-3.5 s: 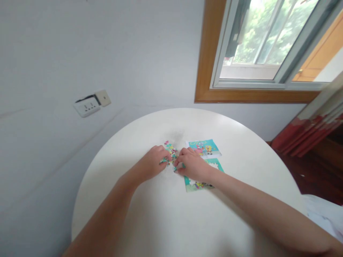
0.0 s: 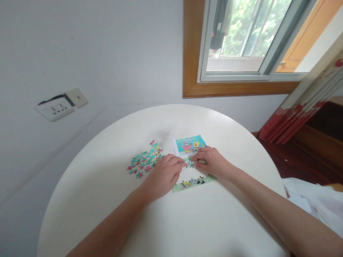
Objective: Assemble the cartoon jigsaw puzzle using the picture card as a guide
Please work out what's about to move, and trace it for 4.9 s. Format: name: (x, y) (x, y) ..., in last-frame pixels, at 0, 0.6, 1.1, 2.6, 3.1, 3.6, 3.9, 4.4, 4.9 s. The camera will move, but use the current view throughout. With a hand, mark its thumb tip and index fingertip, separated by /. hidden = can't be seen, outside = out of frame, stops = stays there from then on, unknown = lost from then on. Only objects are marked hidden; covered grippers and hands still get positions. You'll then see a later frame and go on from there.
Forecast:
left hand: (180, 170)/(189, 167) (180, 170)/(190, 166) (180, 170)/(190, 167) (138, 155)/(143, 155) (141, 154)/(145, 150) (143, 155)/(146, 151) (151, 158)/(151, 151) (132, 155)/(139, 150) (130, 163)/(132, 160)
right hand: (195, 164)/(191, 162) (195, 164)/(192, 164) (197, 162)/(191, 163) (201, 148)/(197, 148) (201, 149)/(197, 149) stops

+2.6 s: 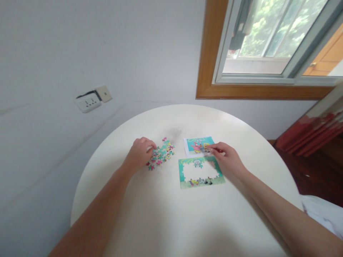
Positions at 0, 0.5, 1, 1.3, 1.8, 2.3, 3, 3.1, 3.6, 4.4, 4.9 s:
left hand: (151, 149)/(156, 149) (154, 148)/(158, 145) (155, 149)/(158, 146) (163, 152)/(163, 146) (147, 148)/(153, 144) (144, 155)/(146, 152) (140, 161)/(143, 159) (141, 163)/(144, 161) (142, 164)/(150, 162) (145, 156)/(153, 153) (150, 156)/(156, 150)

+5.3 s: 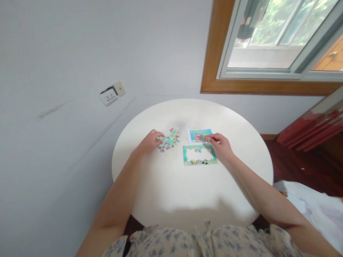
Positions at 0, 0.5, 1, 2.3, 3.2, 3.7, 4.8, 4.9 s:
teal-green jigsaw piece: hidden hidden hidden (174, 133) (194, 147) (195, 150) (197, 153) (199, 153)
left hand: (161, 142)/(165, 138) (161, 142)/(163, 137) (160, 141)/(163, 138) (171, 136)/(172, 138) (193, 146)/(191, 152) (194, 147)/(192, 152) (196, 151)/(195, 155) (196, 151)/(195, 155)
right hand: (210, 139)/(206, 137) (193, 140)/(187, 140) (169, 137)/(166, 136) (176, 137)/(173, 135) (198, 149)/(194, 148) (199, 149)/(196, 150) (199, 152)/(199, 154) (200, 151)/(200, 154)

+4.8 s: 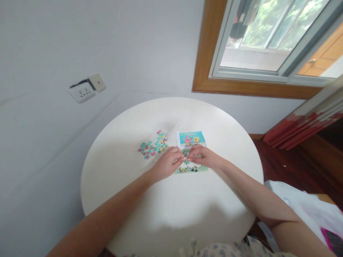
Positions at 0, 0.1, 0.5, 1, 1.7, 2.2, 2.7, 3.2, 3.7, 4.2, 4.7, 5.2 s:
left hand: (185, 158)/(184, 163) (185, 159)/(184, 163) (184, 161)/(186, 163) (184, 171)/(187, 172) (184, 172)/(187, 171) (184, 172)/(187, 171) (183, 168)/(187, 165) (184, 162)/(183, 164) (161, 148)/(160, 151) (146, 148)/(146, 147) (149, 148)/(153, 147) (153, 148)/(150, 147)
right hand: (188, 161)/(188, 162) (190, 160)/(190, 161) (193, 161)/(192, 163) (193, 163)/(192, 165) (192, 163)/(194, 165) (192, 162)/(196, 166) (191, 160)/(193, 163) (187, 162)/(186, 165) (189, 156)/(185, 157) stops

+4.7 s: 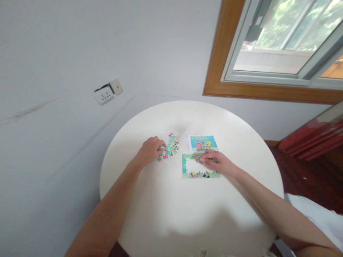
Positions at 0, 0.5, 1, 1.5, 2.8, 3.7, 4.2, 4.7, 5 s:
pink and teal jigsaw piece: hidden hidden hidden (163, 148) (199, 165) (199, 168) stops
left hand: (162, 149)/(165, 148) (165, 150)/(162, 148) (164, 149)/(163, 147) (164, 150)/(164, 147) (199, 166)/(198, 166) (198, 176)/(199, 166) stops
right hand: (202, 160)/(197, 161) (202, 160)/(197, 161) (202, 159)/(198, 161) (202, 160)/(197, 161) (204, 165)/(202, 166) (200, 168)/(200, 169) stops

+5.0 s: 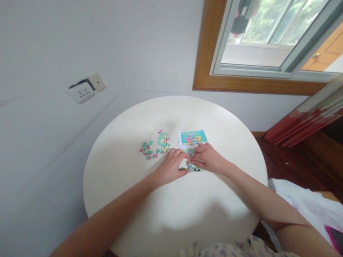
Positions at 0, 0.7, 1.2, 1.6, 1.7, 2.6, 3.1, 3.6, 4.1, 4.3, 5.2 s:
left hand: (188, 171)/(189, 161) (188, 171)/(189, 162) (185, 166)/(187, 164) (188, 169)/(188, 165) (187, 169)/(188, 165) (155, 140)/(159, 139) (142, 147)/(146, 145) (140, 149)/(143, 146) (146, 150)/(148, 146) (146, 150)/(148, 146) (153, 143)/(158, 138)
right hand: (191, 163)/(192, 163) (191, 164)/(192, 165) (193, 161)/(191, 163) (193, 165)/(192, 167) (192, 167)/(191, 169) (197, 155)/(194, 157) (194, 159)/(193, 162) (193, 160)/(192, 162) (193, 160)/(192, 163) (193, 159)/(191, 162) (168, 133)/(163, 132)

